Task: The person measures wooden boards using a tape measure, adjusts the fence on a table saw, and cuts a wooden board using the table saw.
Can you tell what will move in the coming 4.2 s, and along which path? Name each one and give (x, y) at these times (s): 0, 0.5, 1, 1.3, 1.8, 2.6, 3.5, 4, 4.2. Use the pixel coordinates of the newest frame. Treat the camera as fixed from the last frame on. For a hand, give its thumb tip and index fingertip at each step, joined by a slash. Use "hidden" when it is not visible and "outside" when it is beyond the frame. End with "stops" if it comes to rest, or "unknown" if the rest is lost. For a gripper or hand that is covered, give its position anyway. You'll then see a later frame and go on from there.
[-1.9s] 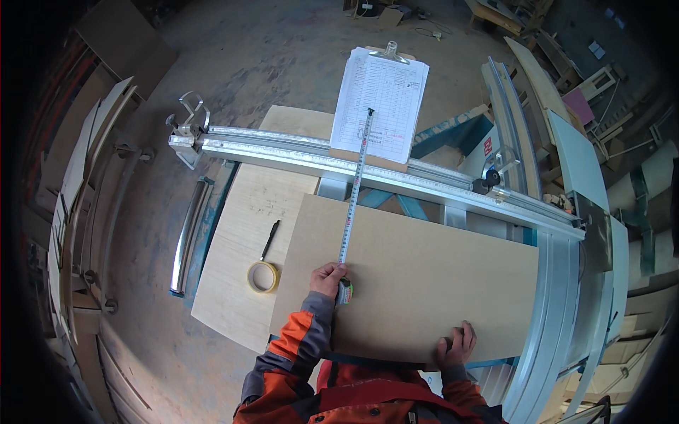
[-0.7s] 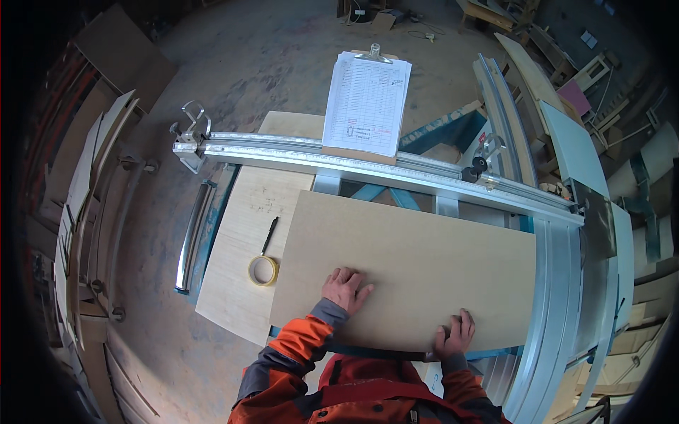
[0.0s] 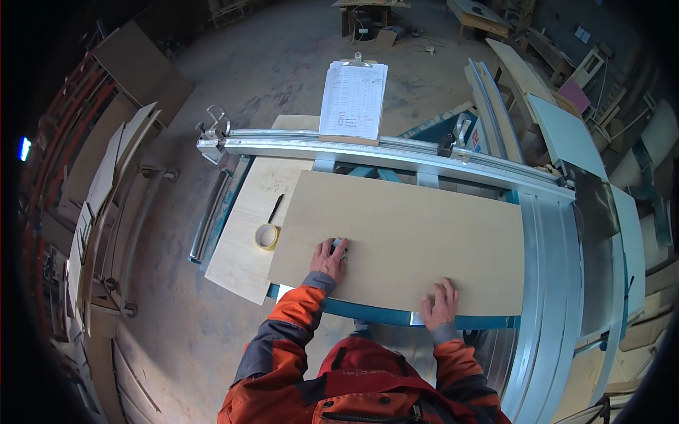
tape measure: (337, 246) (350, 251) hidden hidden hidden hidden hidden hidden hidden
tan MDF board: (403, 242) (426, 252) stops
left hand: (343, 260)/(345, 240) (391, 301)/(396, 282) (384, 351)/(388, 343) (415, 401)/(419, 392) outside unknown
right hand: (427, 301)/(438, 289) (428, 394)/(435, 390) outside outside outside outside unknown

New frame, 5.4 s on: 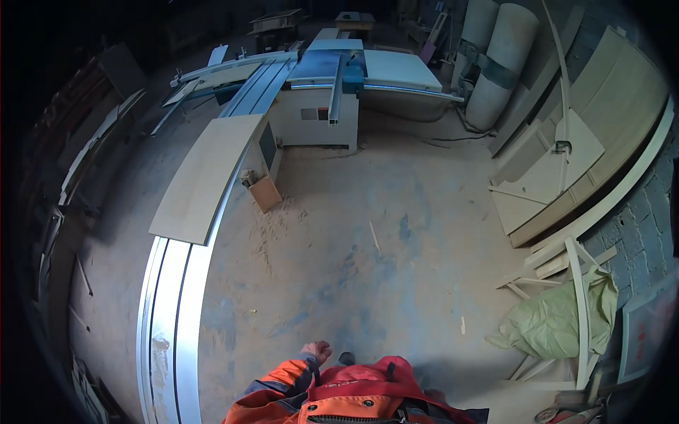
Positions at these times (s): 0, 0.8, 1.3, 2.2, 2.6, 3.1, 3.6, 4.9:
left hand: (330, 351)/(327, 346) (374, 163)/(371, 166) (362, 97)/(358, 103) (367, 87)/(362, 100) (362, 85)/(361, 98) (362, 84)/(360, 96) stops
right hand: (427, 384)/(428, 383) (448, 135)/(447, 135) (404, 79)/(403, 82) (353, 59)/(351, 62) stops

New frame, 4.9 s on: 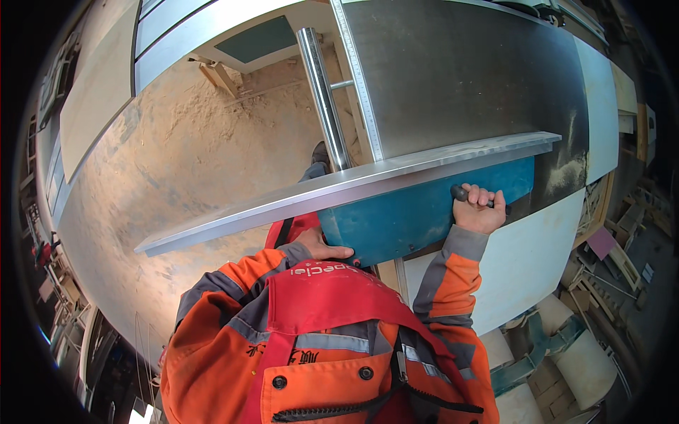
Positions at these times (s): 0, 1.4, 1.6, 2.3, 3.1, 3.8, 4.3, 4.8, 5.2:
aluminium rip fence with teal base: (403, 201) (404, 199) (404, 200) (405, 199) (405, 199) (403, 200) (400, 196) (383, 174) (214, 234)
left hand: (349, 252)/(344, 231) (349, 253)/(343, 233) (349, 253)/(341, 232) (347, 255)/(335, 231) (347, 255)/(336, 230) (322, 238)/(321, 226) (321, 237)/(319, 227) (307, 239)/(303, 217) (194, 280)/(190, 271)
right hand: (499, 191)/(491, 200) (504, 188)/(496, 203) (502, 187)/(495, 203) (505, 188)/(496, 203) (504, 188)/(496, 203) (510, 179)/(506, 186) (509, 178)/(506, 185) (513, 184)/(528, 184) (182, 213)/(191, 198)

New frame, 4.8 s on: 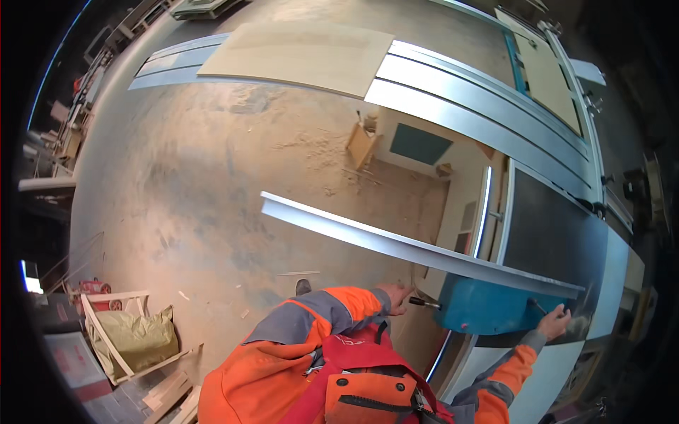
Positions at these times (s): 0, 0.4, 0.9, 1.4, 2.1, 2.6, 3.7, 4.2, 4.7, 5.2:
aluminium rip fence with teal base: (477, 286) (453, 329) stops
left hand: (404, 306)/(410, 288) (240, 270)/(240, 260) (167, 236)/(168, 237) (157, 253)/(160, 259) (121, 174)/(122, 179) (118, 115)/(118, 117) (217, 14)/(219, 14) (245, 14)/(247, 15) (318, 6)/(322, 7) (354, 23)/(359, 26)
right hand: (562, 303)/(567, 308) (402, 211)/(408, 209) (146, 93)/(148, 94) (98, 134)/(99, 132) (111, 106)/(113, 104) (143, 92)/(145, 91) (189, 54)/(190, 56) (225, 37)/(224, 37) (227, 30)/(219, 36) (253, 48)/(234, 56)

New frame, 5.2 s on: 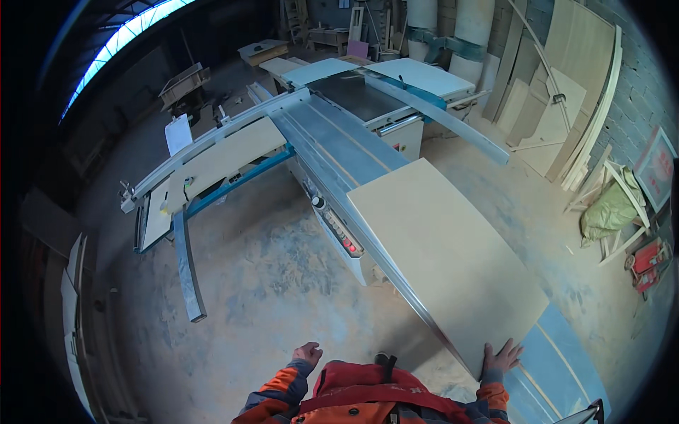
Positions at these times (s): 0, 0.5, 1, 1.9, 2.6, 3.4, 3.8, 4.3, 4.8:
tan MDF board: (451, 260) (388, 169) (382, 141) (408, 125) (397, 118) (379, 106) (370, 104) stops
aluminium sliding saw table: (345, 154) (345, 154) (345, 154) (345, 154) (345, 154) (345, 154) (345, 154) (333, 142) (339, 143)
left hand: (319, 352)/(315, 346) (336, 207)/(333, 195) (359, 182)/(346, 167) (384, 157)/(372, 146) (379, 149)/(367, 139) (358, 129)/(348, 121) (348, 124)/(339, 118) (311, 161)/(294, 159) (309, 162)/(294, 158)
right hand: (488, 347)/(514, 339) (435, 250)/(460, 252) (448, 225)/(469, 231) (465, 184)/(469, 187) (453, 172)/(461, 173) (422, 147)/(435, 146) (409, 143)/(419, 137) (400, 135)/(407, 132) (396, 132)/(403, 130)

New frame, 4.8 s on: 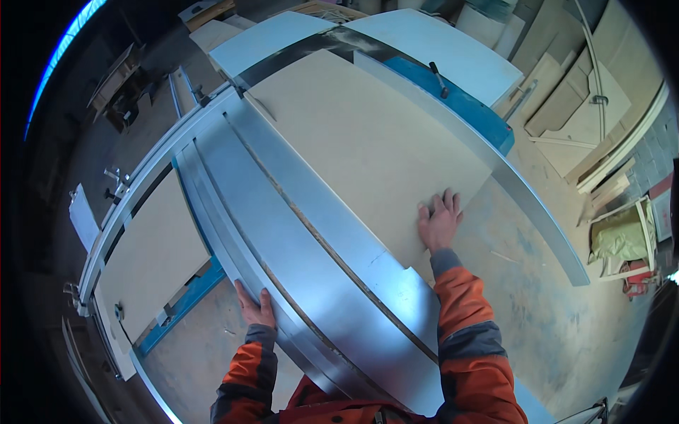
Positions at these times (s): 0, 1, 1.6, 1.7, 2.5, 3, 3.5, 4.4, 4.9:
tan MDF board: (366, 143) (364, 142) (372, 151) (368, 148) (323, 131) (342, 143) (362, 161) (363, 198) (335, 208)
aluminium sliding saw table: (313, 249) (322, 256) (333, 264) (330, 267) (417, 306) stops
thin wooden strip: hidden hidden (340, 191) (340, 191) (340, 191) (308, 179) (287, 150) hidden hidden
left hand: (266, 292)/(238, 280) (269, 290)/(242, 279) (267, 284)/(240, 274) (265, 286)/(239, 275) (272, 282)/(245, 255) (299, 259)/(287, 229) (264, 215)/(264, 215) (297, 264)/(299, 238) (272, 282)/(265, 286)
right hand: (425, 208)/(437, 198) (433, 206)/(441, 190) (431, 200)/(436, 184) (422, 200)/(428, 183) (343, 196)/(362, 180) (335, 214)/(357, 203) (340, 239)/(362, 230) (366, 266)/(390, 261) (360, 288)/(387, 279)

